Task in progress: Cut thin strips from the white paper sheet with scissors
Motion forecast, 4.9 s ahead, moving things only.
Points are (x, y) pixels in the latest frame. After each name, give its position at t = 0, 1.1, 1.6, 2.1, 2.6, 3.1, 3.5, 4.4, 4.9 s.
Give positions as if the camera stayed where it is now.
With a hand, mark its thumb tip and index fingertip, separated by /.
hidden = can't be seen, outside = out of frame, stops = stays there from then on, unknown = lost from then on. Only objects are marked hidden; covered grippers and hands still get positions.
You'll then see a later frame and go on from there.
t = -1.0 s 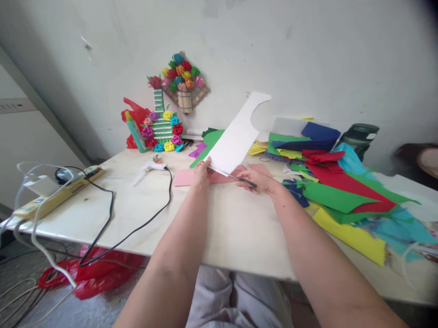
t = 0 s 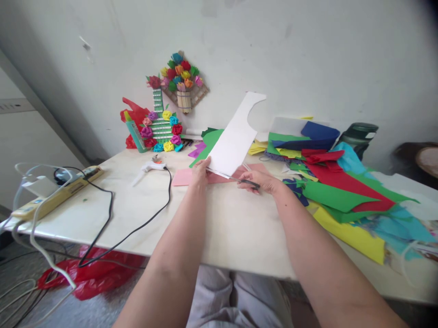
left hand: (211, 157)/(208, 161) (212, 157)/(209, 162) (211, 157)/(208, 162) (213, 157)/(211, 160) (215, 158)/(212, 162) (215, 159)/(211, 163) (215, 158)/(210, 163) (218, 161)/(216, 161) (220, 161)/(217, 162)

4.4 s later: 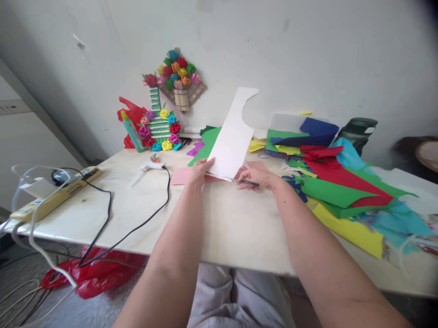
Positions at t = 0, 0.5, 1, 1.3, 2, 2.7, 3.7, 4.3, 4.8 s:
white paper sheet: (231, 138) (234, 139) (232, 140) (232, 139) (236, 139) (233, 141) (234, 142) (232, 141) (219, 135)

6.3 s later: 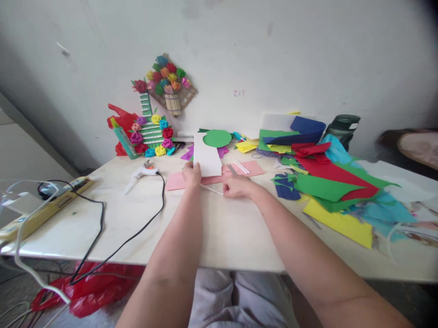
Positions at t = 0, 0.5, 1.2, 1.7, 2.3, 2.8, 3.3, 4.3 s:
thin white paper strip: (214, 190) (221, 168) (221, 169) (222, 165) stops
left hand: (197, 164)/(194, 162) (192, 152)/(199, 157) (219, 161)/(218, 165) (218, 158)/(218, 162) (221, 161)/(219, 165) (221, 160)/(220, 164) (216, 158)/(218, 164) (213, 157)/(215, 161)
right hand: (228, 194)/(226, 195) (231, 177)/(232, 178) (223, 173)/(229, 179) (225, 168)/(224, 172) (222, 169)/(223, 175) (224, 167)/(223, 174) (222, 170)/(224, 176) (223, 167)/(222, 174)

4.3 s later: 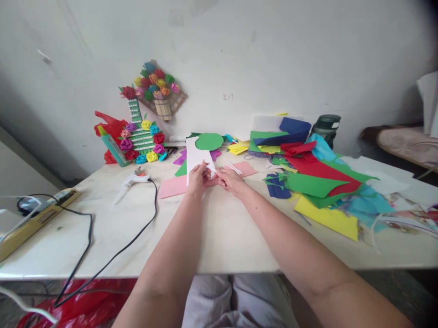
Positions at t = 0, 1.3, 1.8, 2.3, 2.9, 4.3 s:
thin white paper strip: (211, 169) (212, 172) (210, 171) (237, 151) (240, 168) hidden
left hand: (205, 161)/(208, 165) (211, 163)/(209, 168) (204, 160)/(205, 166) (199, 157)/(202, 164) (195, 162)/(197, 164) (193, 169)/(186, 167)
right hand: (215, 170)/(215, 177) (215, 172)/(217, 178) (216, 175)/(217, 180) (241, 161)/(239, 166) (247, 165)/(246, 169) (232, 169)/(230, 169)

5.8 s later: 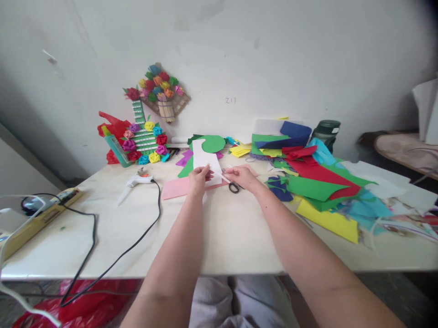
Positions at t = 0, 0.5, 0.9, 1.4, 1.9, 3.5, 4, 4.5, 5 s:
white paper sheet: (205, 161) (205, 161) (205, 161) (205, 161) (205, 161) (205, 163) (197, 148) (186, 153) (177, 156)
thin white paper strip: (219, 174) (217, 169) (219, 172) (220, 176) (233, 163) (247, 171) stops
left hand: (211, 164)/(210, 170) (211, 163)/(212, 166) (213, 165)/(214, 166) (208, 162)/(211, 165) (202, 162)/(203, 163) unknown
right hand: (226, 177)/(224, 174) (221, 174)/(220, 179) (220, 173)/(219, 178) (219, 173)/(218, 178) (239, 168)/(238, 171) (226, 178)/(224, 178) (226, 170)/(225, 174) (233, 166)/(232, 173) (234, 187)/(233, 180)

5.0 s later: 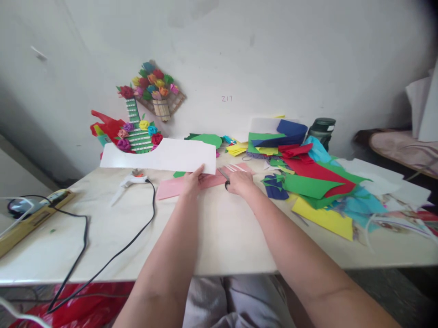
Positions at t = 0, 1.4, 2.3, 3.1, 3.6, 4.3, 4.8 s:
white paper sheet: (168, 155) (165, 164) (169, 164) stops
black-handled scissors: (227, 179) (216, 175) stops
left hand: (204, 166)/(202, 164) (195, 163)/(195, 161) stops
right hand: (230, 186)/(229, 179) (210, 172)/(212, 178) (207, 172)/(213, 179) (207, 172)/(211, 179) (206, 174)/(211, 180) stops

